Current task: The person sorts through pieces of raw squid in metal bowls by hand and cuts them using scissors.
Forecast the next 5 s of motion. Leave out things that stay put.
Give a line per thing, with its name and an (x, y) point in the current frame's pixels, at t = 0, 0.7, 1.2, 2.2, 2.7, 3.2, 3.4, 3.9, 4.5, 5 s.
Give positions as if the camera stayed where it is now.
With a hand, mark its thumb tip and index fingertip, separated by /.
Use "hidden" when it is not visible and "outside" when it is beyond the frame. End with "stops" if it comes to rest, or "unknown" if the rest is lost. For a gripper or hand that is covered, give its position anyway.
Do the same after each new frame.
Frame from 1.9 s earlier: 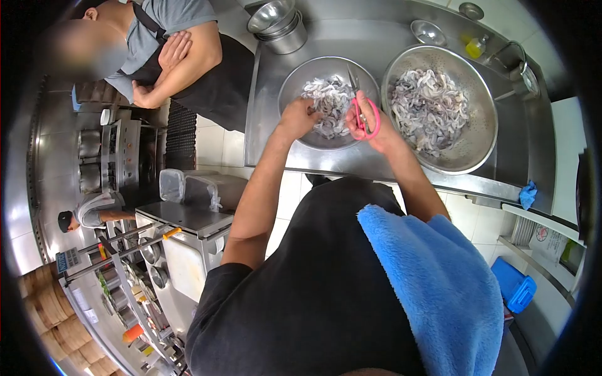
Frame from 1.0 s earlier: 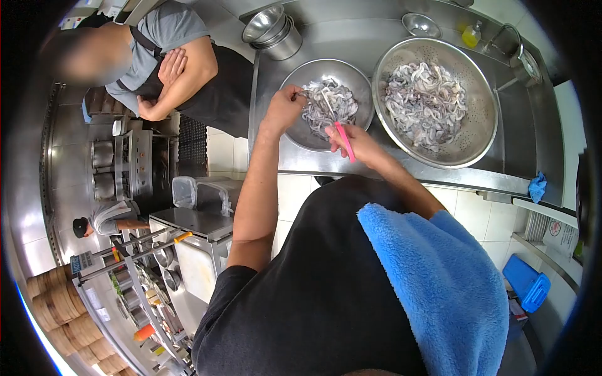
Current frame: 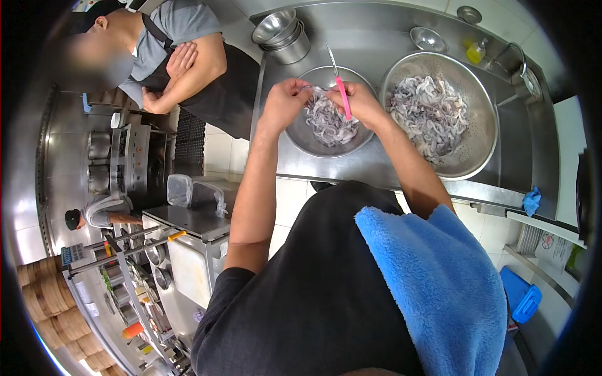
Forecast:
pink-handled scissors: (340, 82) (343, 120) (337, 120) (338, 129) (335, 127) (337, 125) (339, 118) (353, 123) (468, 149) (464, 150)
raw squid piece: (317, 91) (321, 83) (319, 96) (323, 116) (325, 119) (320, 115) (312, 115) hidden hidden hidden
left hand: (310, 91)/(310, 89) (317, 78)/(317, 78) (317, 93)/(315, 89) (320, 111)/(320, 115) (323, 117)/(322, 121) (316, 114)/(318, 114) (309, 115)/(309, 112) (309, 117)/(313, 107) (369, 114)/(367, 109) (413, 128)/(409, 121)
right hand: (327, 94)/(329, 99) (337, 120)/(335, 145) (326, 124)/(333, 144) (327, 139)/(350, 144) (323, 135)/(347, 145) (325, 132)/(348, 146) (325, 121)/(347, 143) (358, 108)/(351, 144) (465, 140)/(462, 136) (460, 145)/(457, 148)

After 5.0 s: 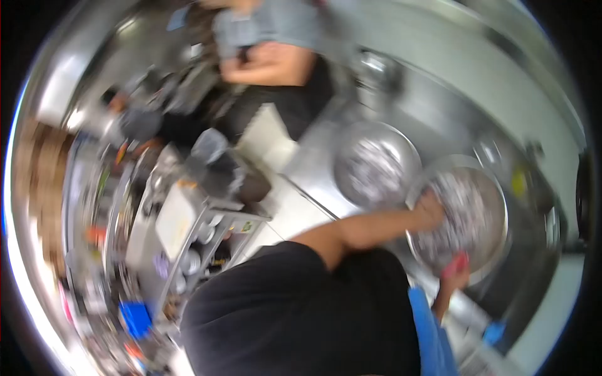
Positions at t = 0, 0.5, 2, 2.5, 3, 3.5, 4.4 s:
pink-handled scissors: (460, 259) (473, 267) (458, 255) (431, 229) (426, 188) (409, 182) (397, 179)
raw squid piece: hidden hidden (457, 188) (464, 167) (420, 152) (394, 161) (390, 165)
left hand: (431, 219)/(431, 211) (458, 223)/(462, 219) (459, 194)/(458, 192) (471, 165)/(464, 166) (412, 131)/(421, 145) (395, 148)/(403, 147) (392, 170)/(389, 180)
right hand: (459, 253)/(455, 254) (467, 257)/(462, 259) (455, 248)/(436, 256) (436, 225)/(406, 230) (436, 191)/(397, 192) (414, 185)/(384, 198) (409, 173)/(381, 200)

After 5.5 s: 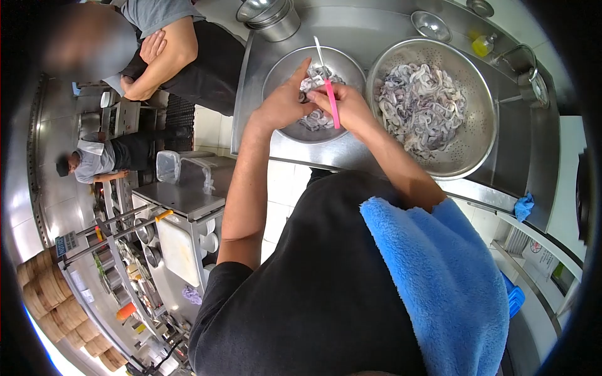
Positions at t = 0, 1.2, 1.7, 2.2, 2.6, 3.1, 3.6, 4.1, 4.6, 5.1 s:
pink-handled scissors: (327, 82) (329, 75) (331, 73) (342, 75) (341, 57) (407, 63) (499, 135) (493, 136) (492, 136) (487, 137)
raw squid piece: (307, 96) (313, 94) (316, 93) (313, 85) (311, 76) (303, 93) hidden hidden hidden hidden
left hand: (314, 106)/(306, 60) (315, 102)/(315, 94) (311, 93)/(314, 97) (298, 86)/(301, 88) (290, 77)/(295, 75) (314, 94)/(311, 85) (410, 94)/(412, 90) (411, 118)/(411, 114) (415, 107)/(418, 104) (431, 115)/(430, 110)
right hand: (310, 96)/(314, 97) (316, 95)/(320, 98) (323, 96)/(323, 97) (332, 94)/(334, 96) (329, 77)/(330, 79) (394, 73)/(394, 74) (485, 128)/(482, 129) (481, 127)/(479, 129) (481, 128)/(481, 130) (479, 128)/(476, 132)

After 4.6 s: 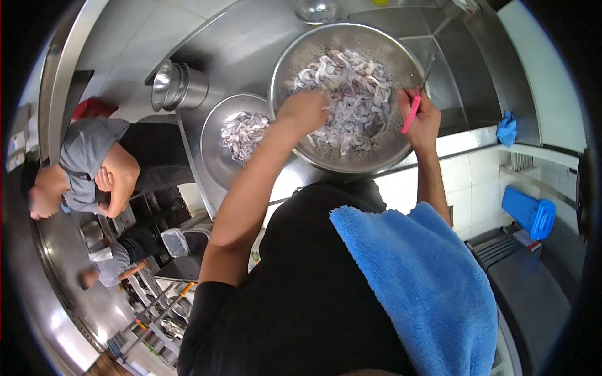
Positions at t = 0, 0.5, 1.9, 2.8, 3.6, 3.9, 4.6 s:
pink-handled scissors: (419, 94) (417, 95) (218, 201) (203, 202) (206, 177) (207, 176) (212, 172)
raw squid piece: hidden hidden (161, 164) (163, 175) (202, 174) (202, 178) (207, 170)
left hand: (325, 113)/(329, 106) (355, 102)/(353, 97) (163, 163)/(156, 158) (155, 174)/(156, 166) (194, 170)/(204, 161) (196, 170)/(207, 157) (203, 163)/(212, 165)
right hand: (400, 94)/(404, 95) (402, 92)/(403, 96) (214, 193)/(219, 219) (197, 190)/(210, 226) (203, 175)/(218, 205) (206, 171)/(220, 202) (213, 163)/(233, 197)

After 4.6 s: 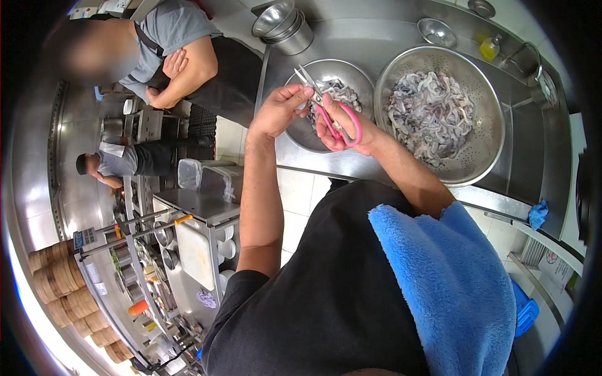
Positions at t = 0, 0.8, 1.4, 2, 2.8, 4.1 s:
pink-handled scissors: (321, 100) (337, 92) (341, 82) (347, 81) (327, 119) (325, 111)
raw squid piece: (309, 99) (314, 97) (321, 93) (324, 96) (304, 82) (313, 95)
left hand: (310, 89)/(315, 97) (307, 99)/(298, 78) (323, 104)/(320, 87) (317, 101)/(316, 96) (301, 79)/(299, 77) (306, 91)/(309, 93)
right hand: (330, 92)/(324, 134) (322, 103)/(325, 106) (326, 95)/(325, 100) (331, 95)/(330, 100) (322, 118)/(328, 149) (315, 108)/(319, 139)

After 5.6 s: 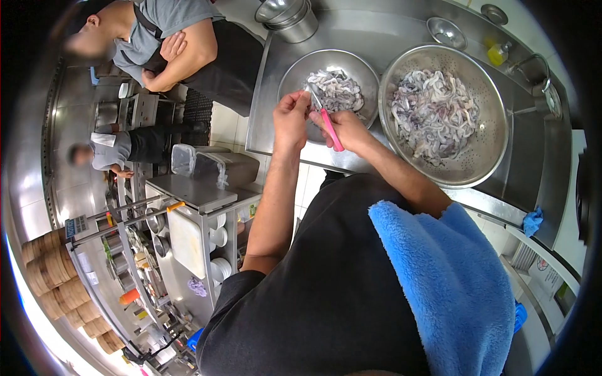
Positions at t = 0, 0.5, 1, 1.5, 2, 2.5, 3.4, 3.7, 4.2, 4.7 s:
pink-handled scissors: (324, 112) (323, 108) (322, 99) (337, 96) (351, 127) (491, 161) (497, 161) (493, 165) (486, 156) (425, 119)
raw squid piece: hidden hidden hidden hidden hidden hidden hidden hidden (453, 80) (420, 22)
left hand: (305, 92)/(308, 94) (306, 95)/(310, 95) (307, 90)/(310, 90) (315, 95)/(312, 89) (321, 86)/(319, 75) (446, 125)/(456, 118) (448, 124)/(457, 119) (455, 129)/(459, 126) (458, 87)/(448, 78) (422, 17)/(411, 15)
right hand: (313, 114)/(326, 138) (312, 112)/(328, 135) (316, 97)/(327, 127) (341, 87)/(332, 117) (340, 136)/(367, 151) (487, 157)/(471, 173) (496, 157)/(478, 173) (492, 163)/(473, 177) (486, 155)/(465, 170) (438, 119)/(399, 141)

